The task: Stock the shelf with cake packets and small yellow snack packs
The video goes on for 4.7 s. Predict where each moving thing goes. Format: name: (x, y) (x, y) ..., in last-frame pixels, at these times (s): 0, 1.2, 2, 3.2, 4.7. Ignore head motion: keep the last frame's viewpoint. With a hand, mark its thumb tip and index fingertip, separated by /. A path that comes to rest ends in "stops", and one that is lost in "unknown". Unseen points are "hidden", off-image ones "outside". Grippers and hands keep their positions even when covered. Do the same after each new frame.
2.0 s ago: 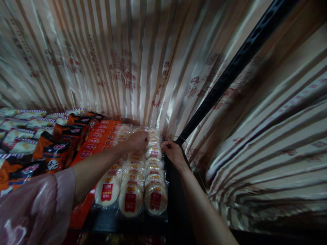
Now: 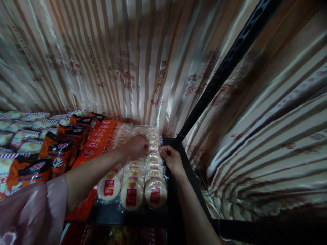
left hand: (147, 149)/(148, 149) (146, 145)/(147, 146) (146, 145)/(147, 146) (150, 152)/(148, 153) (153, 164)/(150, 164)
right hand: (160, 150)/(160, 151) (162, 149)/(162, 151) (161, 158)/(163, 163) (162, 154)/(164, 159) (161, 163)/(162, 166)

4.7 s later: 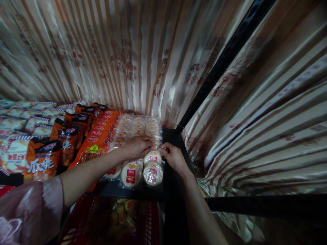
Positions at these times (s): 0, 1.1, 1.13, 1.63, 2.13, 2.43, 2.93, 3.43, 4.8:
left hand: (152, 149)/(150, 150) (152, 148)/(149, 148) (152, 149)/(149, 149) (156, 176)/(158, 159) stops
right hand: (159, 149)/(160, 151) (159, 158)/(163, 164) (159, 158)/(163, 163) (169, 142)/(165, 146) (160, 129)/(160, 125) (156, 131)/(156, 127) (145, 126)/(149, 121) stops

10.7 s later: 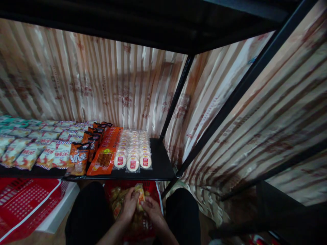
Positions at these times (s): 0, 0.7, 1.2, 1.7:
small yellow snack pack: (140, 197) (148, 177) (146, 177) (155, 158)
left hand: (141, 190)/(139, 191) (146, 168)/(146, 172) (145, 167)/(144, 172) (151, 156)/(151, 155)
right hand: (141, 202)/(140, 201) (150, 180)/(147, 178) (148, 179)/(144, 180) (156, 163)/(156, 162)

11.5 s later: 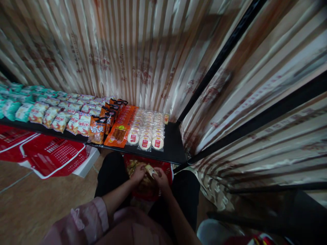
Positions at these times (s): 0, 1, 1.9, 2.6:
small yellow snack pack: (151, 171) (162, 157) (165, 153) (167, 150)
right hand: (153, 174)/(153, 171) (165, 160)/(165, 155) (170, 155)/(170, 152) (173, 151)/(173, 148)

